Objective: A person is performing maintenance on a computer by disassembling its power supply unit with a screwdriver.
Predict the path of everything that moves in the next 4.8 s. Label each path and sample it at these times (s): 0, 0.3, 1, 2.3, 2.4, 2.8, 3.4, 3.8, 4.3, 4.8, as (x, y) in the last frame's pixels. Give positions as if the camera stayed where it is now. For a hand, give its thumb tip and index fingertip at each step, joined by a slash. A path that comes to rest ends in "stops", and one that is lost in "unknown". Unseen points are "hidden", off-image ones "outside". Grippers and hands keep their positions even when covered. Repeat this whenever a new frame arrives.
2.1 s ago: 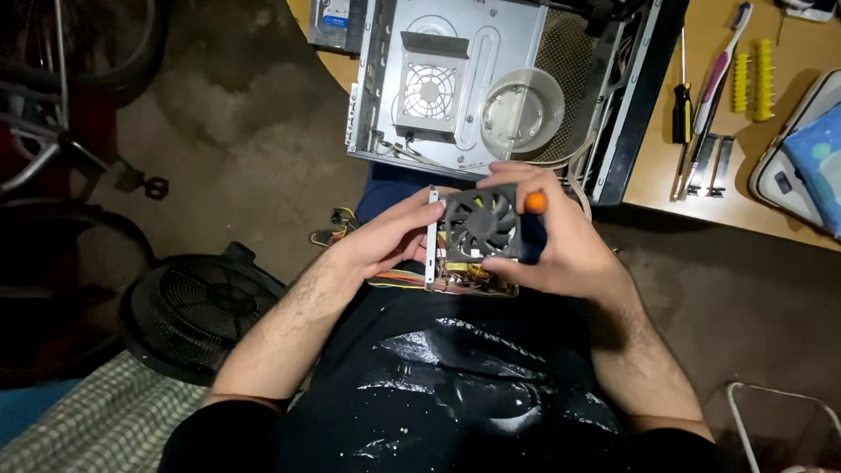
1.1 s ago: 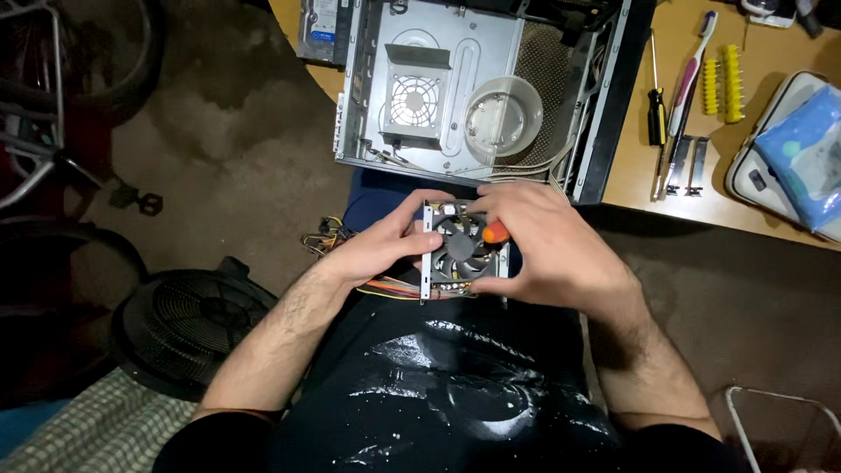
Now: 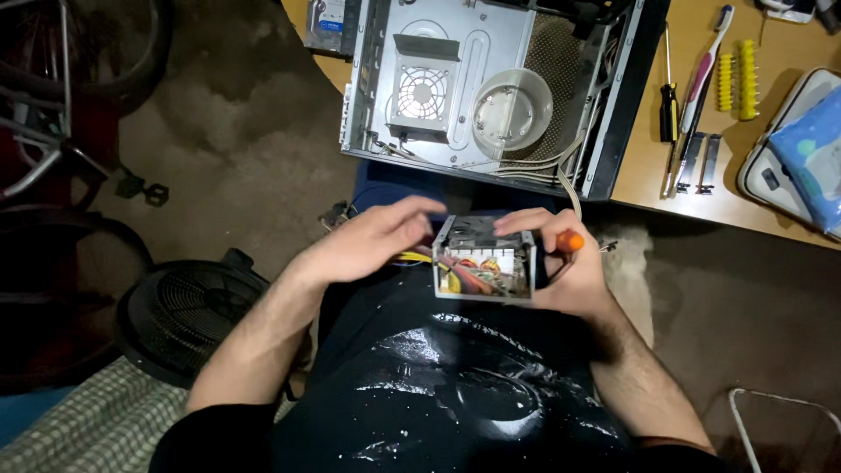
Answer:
open metal power supply unit with wires: (484, 260) (500, 268) (492, 265) (482, 281) (479, 281) (477, 276) (478, 274) (471, 281) (464, 295) (465, 294)
small black cooling fan: (481, 233) (496, 237) (494, 234) (483, 248) (480, 249) (475, 246) (478, 242) (470, 250) (467, 268) (466, 264)
orange-handled screwdriver: (569, 242) (587, 247) (585, 254) (571, 264) (569, 266) (546, 261) (566, 253) (562, 276) (562, 268) (546, 326)
left hand: (421, 221)/(444, 213) (460, 304)/(461, 233) (447, 289)/(450, 274) (430, 300)/(445, 260) (429, 304)/(441, 261) (422, 292)/(425, 273) (454, 306)/(432, 225) (461, 326)/(431, 198) (430, 342)/(460, 245) (461, 320)/(465, 261)
right hand: (501, 300)/(548, 253) (510, 304)/(563, 262) (507, 299)/(561, 266) (497, 315)/(546, 278) (493, 317)/(542, 278) (484, 310)/(530, 276) (493, 313)/(544, 268) (489, 321)/(536, 283) (508, 354)/(544, 288) (526, 336)/(515, 315)

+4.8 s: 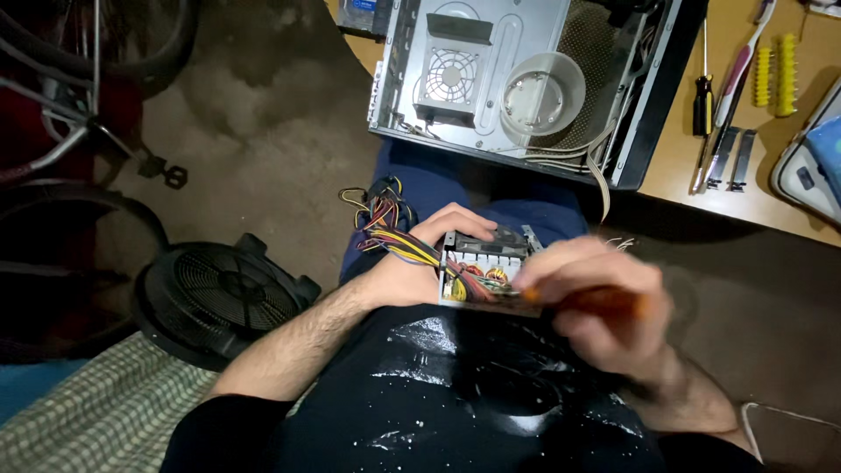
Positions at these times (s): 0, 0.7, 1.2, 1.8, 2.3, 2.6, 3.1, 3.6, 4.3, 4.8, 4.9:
orange-handled screwdriver: (578, 300) (510, 355) (502, 363) (502, 367) (489, 360) (504, 365) (502, 365) (503, 360) (501, 355) (493, 352) (499, 356)
left hand: (483, 300)/(490, 241) (476, 325)/(488, 245) (478, 329)/(489, 252) (477, 330)/(488, 251) (478, 325)/(486, 253) (478, 330)/(486, 252) (481, 324)/(487, 252) stops
right hand: (556, 310)/(546, 289) (474, 341)/(491, 335) (467, 342)/(492, 349) (462, 345)/(488, 345) (457, 340)/(485, 349) (465, 344)/(487, 346) (463, 342)/(492, 346) (471, 345)/(477, 340) (463, 338)/(486, 337) (473, 331)/(472, 322) (469, 341)/(493, 346)

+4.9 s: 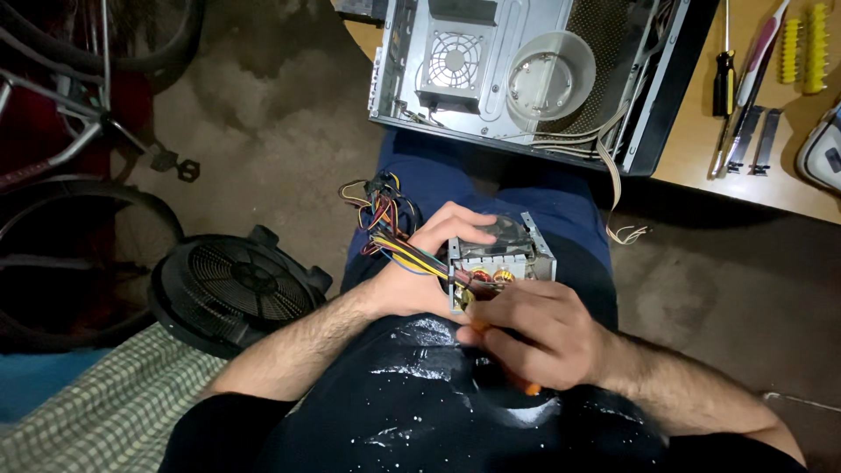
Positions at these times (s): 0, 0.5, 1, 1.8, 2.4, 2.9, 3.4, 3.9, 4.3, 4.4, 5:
open metal power supply unit with wires: (501, 260) (500, 261) (501, 262) (503, 260) (502, 259) (500, 258) (501, 259) (490, 289) stops
small black cooling fan: (497, 235) (496, 236) (495, 236) (499, 235) (497, 234) (495, 234) (496, 233) (480, 263) hidden hidden hidden
orange-handled screwdriver: (501, 352) (500, 352) (505, 351) (514, 351) (501, 344) (503, 347) (499, 342) (523, 311) (489, 282) stops
left hand: (483, 317)/(490, 242) (483, 318)/(491, 243) (482, 320)/(489, 243) (480, 323)/(491, 243) (486, 309)/(489, 242) (485, 310)/(489, 244) (480, 333)/(490, 244) (474, 334)/(498, 246) stops
right hand: (470, 336)/(494, 341) (470, 334)/(486, 333) (465, 340)/(490, 331) (473, 331)/(509, 336) (474, 327)/(489, 320) (466, 329)/(504, 332) (470, 320)/(485, 319) (502, 300)/(481, 296) (490, 299)/(465, 290) (482, 297)/(485, 294) (487, 291)/(461, 295)

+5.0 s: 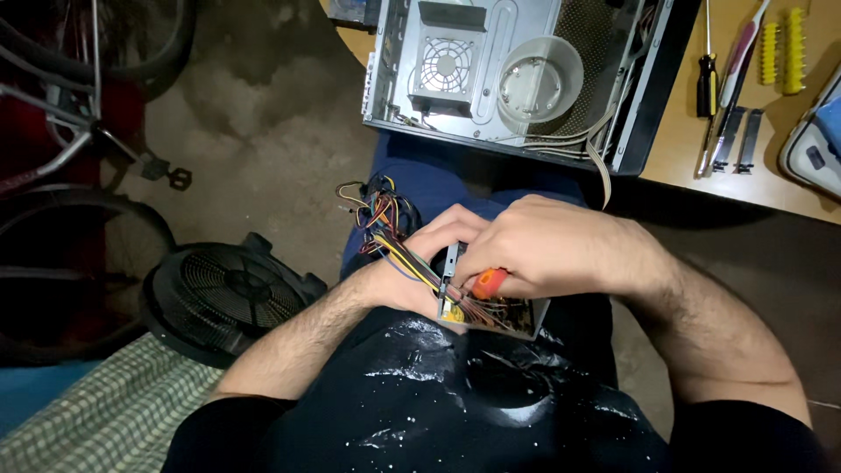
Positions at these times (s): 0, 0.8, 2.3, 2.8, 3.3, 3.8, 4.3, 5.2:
open metal power supply unit with wires: (490, 292) (491, 293) (462, 265) (459, 267) (456, 269) (479, 280) (485, 281) (498, 257)
small black cooling fan: hidden hidden (488, 255) hidden hidden hidden hidden (516, 230)
orange-handled screwdriver: (488, 282) (483, 283) (465, 340) (455, 269) (464, 275) (529, 274) (541, 277) (550, 295)
left hand: (468, 331)/(492, 247) (472, 339)/(486, 267) (380, 196)/(491, 208) (391, 205)/(522, 210) (398, 206)/(513, 213) (446, 277)/(515, 206) (457, 299)/(519, 213) (487, 299)/(505, 189)
right hand: (484, 289)/(459, 293) (477, 287)/(470, 280) (436, 355)/(438, 307) (448, 248)/(462, 259) (446, 258)/(442, 241) (485, 259)/(480, 255) (492, 260)/(494, 260) (507, 312)/(499, 271)

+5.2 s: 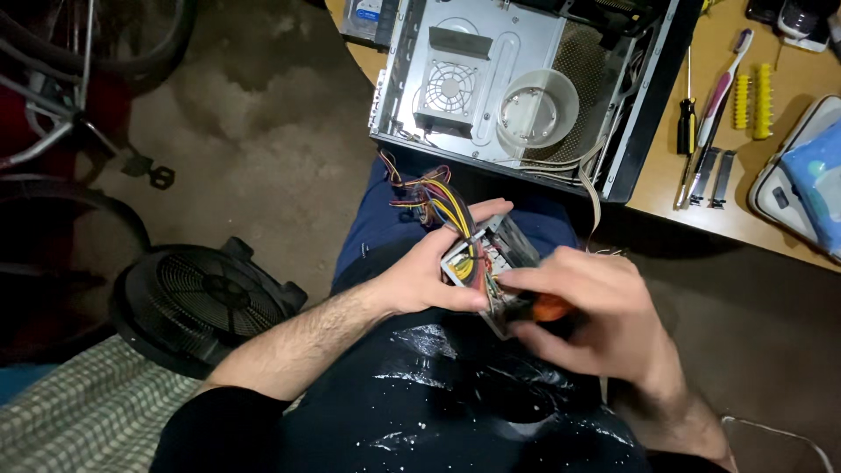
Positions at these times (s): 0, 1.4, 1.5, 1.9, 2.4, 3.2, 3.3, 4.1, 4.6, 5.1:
open metal power supply unit with wires: (497, 271) (490, 286) (484, 292) (479, 291) (483, 308) (488, 308) stops
small black cooling fan: (515, 246) (516, 278) (514, 291) (497, 287) (497, 309) hidden hidden hidden (515, 313) (517, 316)
orange-handled screwdriver: (549, 307) (534, 258) (531, 278) (528, 289) (501, 279) (483, 281) (484, 282) (489, 288) (657, 295) (577, 253)
left hand: (486, 310)/(505, 207) (447, 319)/(527, 207) (408, 319)/(523, 231) (456, 271)/(489, 239) (478, 310)/(505, 262) (481, 323)/(506, 261) (482, 322)/(502, 264) (476, 332)/(512, 256) (471, 314)/(487, 261) (451, 278)/(491, 254)
right hand: (508, 323)/(502, 283) (524, 260)/(559, 247) (510, 288)/(546, 278) (539, 304)/(562, 302) (515, 305)/(513, 278) (488, 312)/(496, 289) (480, 319)/(493, 298) (485, 307)/(488, 291) (602, 298)/(592, 298) (530, 285)/(522, 267)

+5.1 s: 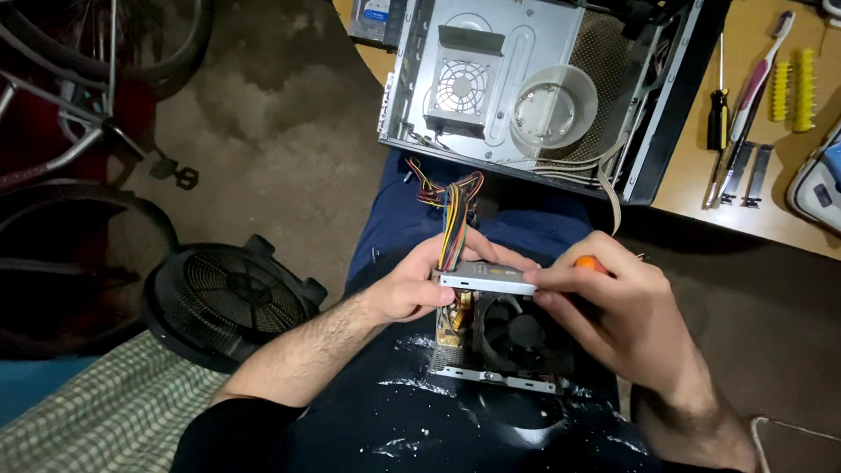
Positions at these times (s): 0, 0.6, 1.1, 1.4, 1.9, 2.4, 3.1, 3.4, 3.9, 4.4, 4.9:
open metal power supply unit with wires: (499, 326) (510, 320) (507, 315) (507, 323) (506, 319) (507, 325) (515, 328) (512, 327) (506, 319) (516, 310) (519, 305)
small black cooling fan: (523, 332) (533, 319) (530, 312) (529, 320) (528, 317) (530, 325) (539, 326) (533, 325) (511, 318) (512, 310) (502, 305)
orange-handled screwdriver: (589, 265) (524, 242) hidden hidden hidden (527, 248) (521, 249) (517, 250) (522, 243) (528, 236) (529, 230)
left hand: (454, 294)/(497, 266) (473, 288)/(494, 237) (473, 286)/(475, 273) (461, 290)/(464, 298) (473, 293)/(465, 290) (465, 297)/(470, 292) (475, 318)/(479, 314) (464, 303)/(451, 314) (443, 289)/(476, 281) (456, 307)/(473, 326) (468, 344)/(458, 314)
right hand: (539, 297)/(530, 278) (543, 267)/(491, 262) (540, 265)/(495, 260) (536, 270)/(494, 266) (536, 276)/(496, 262) (537, 281)/(495, 267) (553, 288)/(501, 274) (548, 286)/(496, 271) (546, 273)/(499, 262) (554, 265)/(502, 262) (554, 259)/(503, 256)

